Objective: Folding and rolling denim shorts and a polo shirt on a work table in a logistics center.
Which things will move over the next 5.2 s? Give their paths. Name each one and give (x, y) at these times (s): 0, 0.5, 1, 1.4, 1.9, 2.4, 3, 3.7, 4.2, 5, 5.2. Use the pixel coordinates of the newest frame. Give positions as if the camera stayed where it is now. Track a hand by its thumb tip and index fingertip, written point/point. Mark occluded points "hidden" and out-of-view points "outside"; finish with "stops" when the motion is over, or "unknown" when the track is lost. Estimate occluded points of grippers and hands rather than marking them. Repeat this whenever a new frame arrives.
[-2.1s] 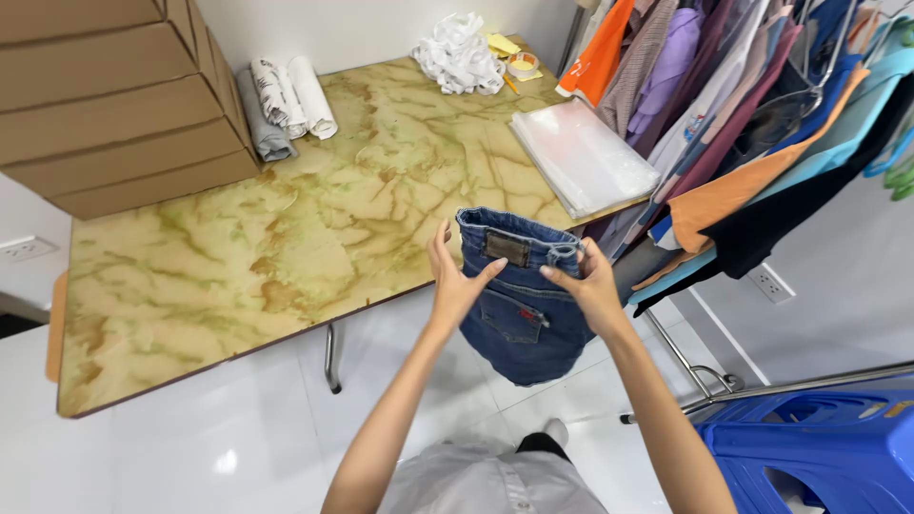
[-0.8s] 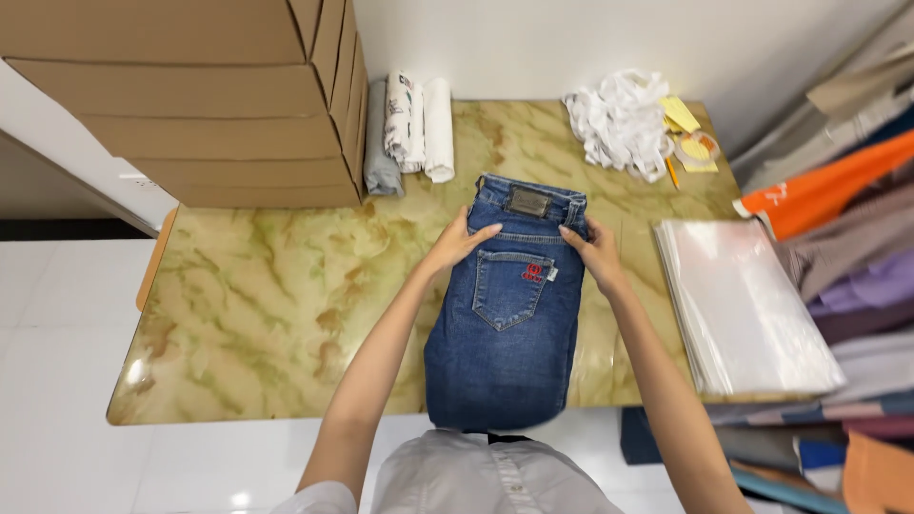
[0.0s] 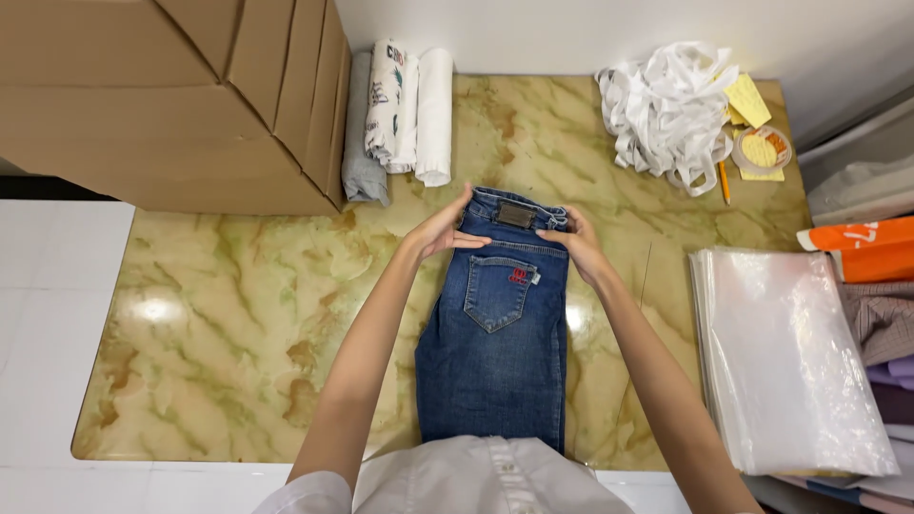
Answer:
blue denim shorts: (497, 321) (485, 344) (490, 345) (492, 340) (489, 339) (493, 337) (491, 329) (492, 337) stops
left hand: (472, 177)/(469, 198) (474, 262)/(464, 264) (477, 271)/(439, 245) (481, 269)/(438, 253) (477, 281)/(444, 255) (481, 287)/(452, 259) (474, 278)/(486, 247) (480, 270)/(485, 265) (460, 285)/(473, 258) (467, 284)/(473, 273) (465, 290)/(473, 273)
right hand: (533, 235)/(547, 207) (540, 293)/(519, 273) (538, 293)/(532, 272) (563, 277)/(573, 255) (585, 244)/(614, 223) (517, 301)/(518, 243) (510, 277)/(516, 250) (514, 295)/(504, 262) (515, 283)/(503, 260) (497, 329)/(489, 275) (496, 326)/(489, 275)

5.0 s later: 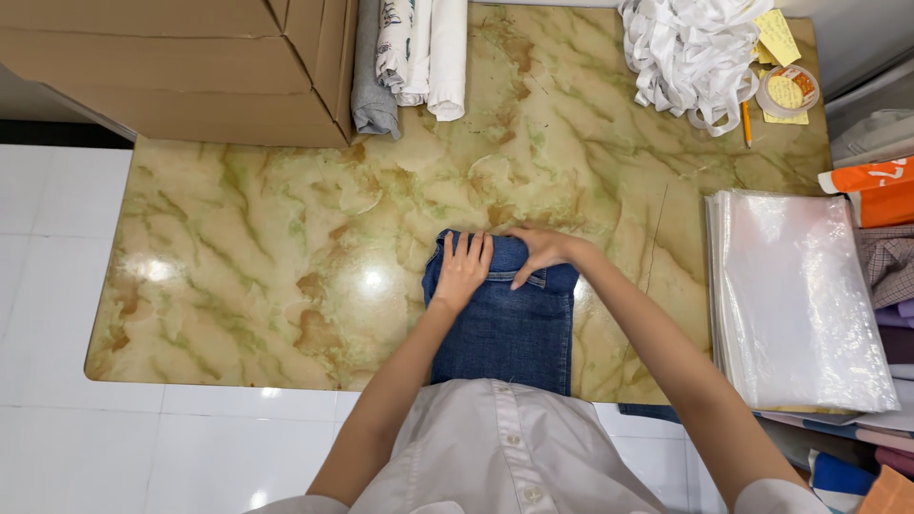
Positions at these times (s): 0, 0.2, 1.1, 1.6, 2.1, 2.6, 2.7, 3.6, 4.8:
blue denim shorts: (503, 304) (502, 306) (504, 300) (504, 294) (504, 300) (506, 304) (505, 306) (503, 292) (501, 251)
left hand: (481, 246)/(487, 234) (478, 252)/(486, 235) (494, 268)/(499, 221) (488, 221)/(495, 206) (477, 248)/(502, 218) (492, 270)/(506, 242) (488, 271)/(506, 245) (460, 273)/(483, 246) (475, 226)/(488, 185)
right hand: (511, 293)/(502, 239) (509, 290)/(502, 238) (524, 277)/(523, 229) (526, 247)/(522, 208) (532, 251)/(523, 216) (519, 258)/(515, 231) (520, 256)/(513, 234) (537, 276)/(533, 235) (521, 238)/(524, 193)

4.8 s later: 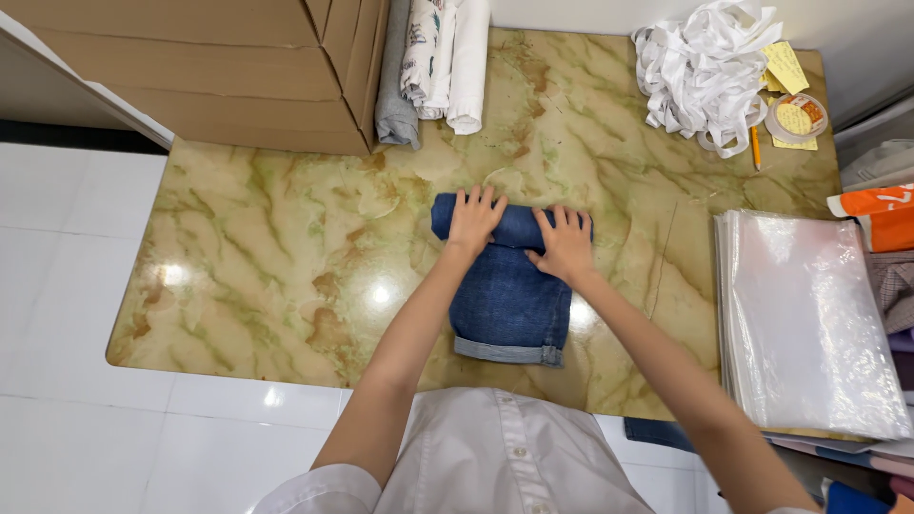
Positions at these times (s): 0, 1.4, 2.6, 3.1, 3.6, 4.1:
blue denim shorts: (511, 264) (503, 253) (529, 214) (538, 192) (536, 197) (543, 161)
left hand: (487, 240)/(502, 200) (478, 266)/(490, 223) (525, 205)/(540, 194) (524, 219)/(537, 174) (535, 156)/(527, 163) (534, 121)/(530, 122)
right hand: (532, 252)/(536, 209) (515, 245)/(503, 223) (547, 259)/(539, 213) (537, 227)/(535, 189) (536, 223)/(536, 188) (544, 178)/(549, 143)

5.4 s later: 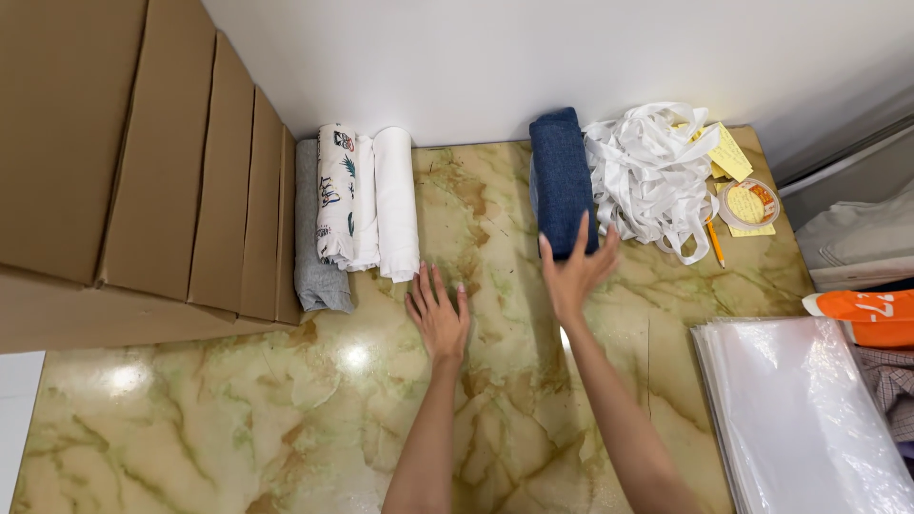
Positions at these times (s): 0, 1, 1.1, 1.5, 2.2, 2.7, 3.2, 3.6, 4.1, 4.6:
left hand: (460, 287)/(435, 266) (466, 308)/(445, 284) (471, 337)/(446, 313) (489, 417)/(492, 409) outside outside outside outside outside outside
right hand: (540, 237)/(587, 210) (615, 372)/(622, 360) (620, 407)/(626, 393) outside outside outside outside outside outside outside

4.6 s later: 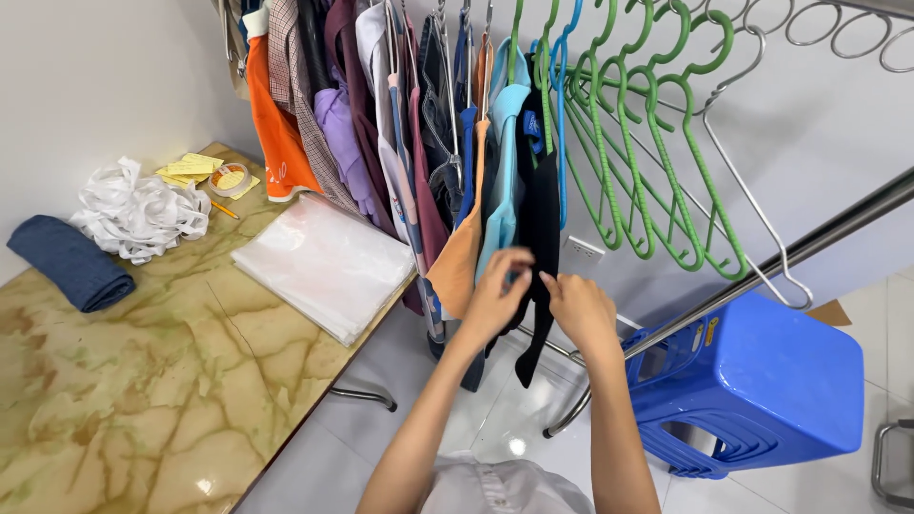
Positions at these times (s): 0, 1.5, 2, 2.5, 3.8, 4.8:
black printed shirt: (540, 236) (537, 319) (506, 342) (481, 336) (470, 328) (381, 389)
green plastic hanger: (546, 100) (516, 129) (516, 129) (516, 129) hidden hidden
left hand: (528, 275)/(533, 260) (516, 251)/(499, 261) (499, 290)/(490, 260) (465, 285)/(469, 280) (397, 362)/(386, 352) (213, 397)/(212, 421)
right hand: (545, 276)/(559, 305) (549, 275)/(545, 275) (534, 278)/(536, 282) (487, 295)/(482, 287) (464, 272)/(461, 273) (415, 323)/(427, 314)

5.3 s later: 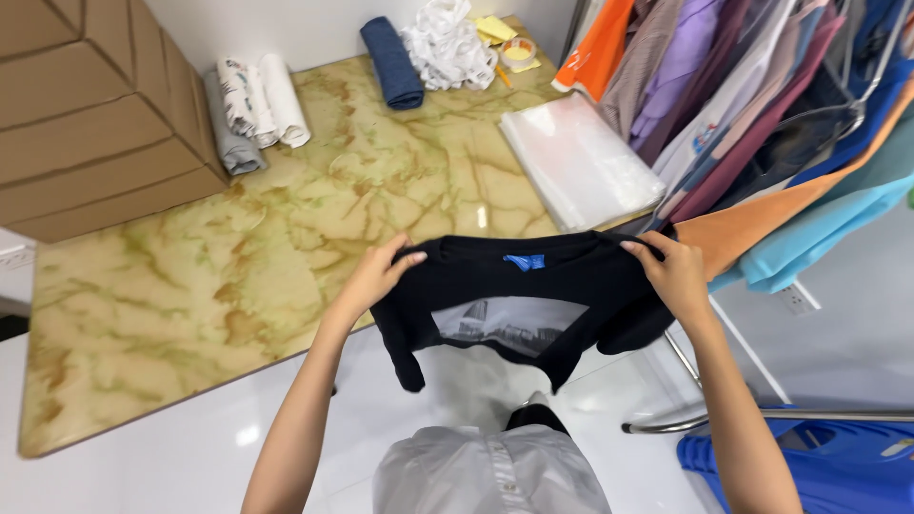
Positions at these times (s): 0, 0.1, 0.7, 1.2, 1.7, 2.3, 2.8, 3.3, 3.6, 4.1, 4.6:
black printed shirt: (510, 303) (487, 311) (446, 342) (443, 342) (446, 335) (458, 330) (438, 370) (449, 380) (447, 375) (461, 343) (455, 359)
left hand: (423, 259)/(414, 256) (401, 266)/(389, 272) (333, 287)/(340, 292) (345, 331)/(317, 320) (329, 287)/(332, 288) (396, 252)/(396, 251) (435, 302)/(450, 295) (449, 308)/(461, 311) (448, 306)/(459, 309) (443, 305)/(435, 268) (442, 285)/(432, 270)
right hand: (629, 242)/(631, 243) (603, 263)/(610, 261) (543, 281)/(542, 276) (567, 266)/(566, 261) (554, 281)/(552, 284) (523, 240)/(528, 236) (442, 318)/(438, 299) (449, 318)/(452, 301) (437, 341)/(450, 295) (468, 319)/(459, 266) (491, 335)/(477, 281)

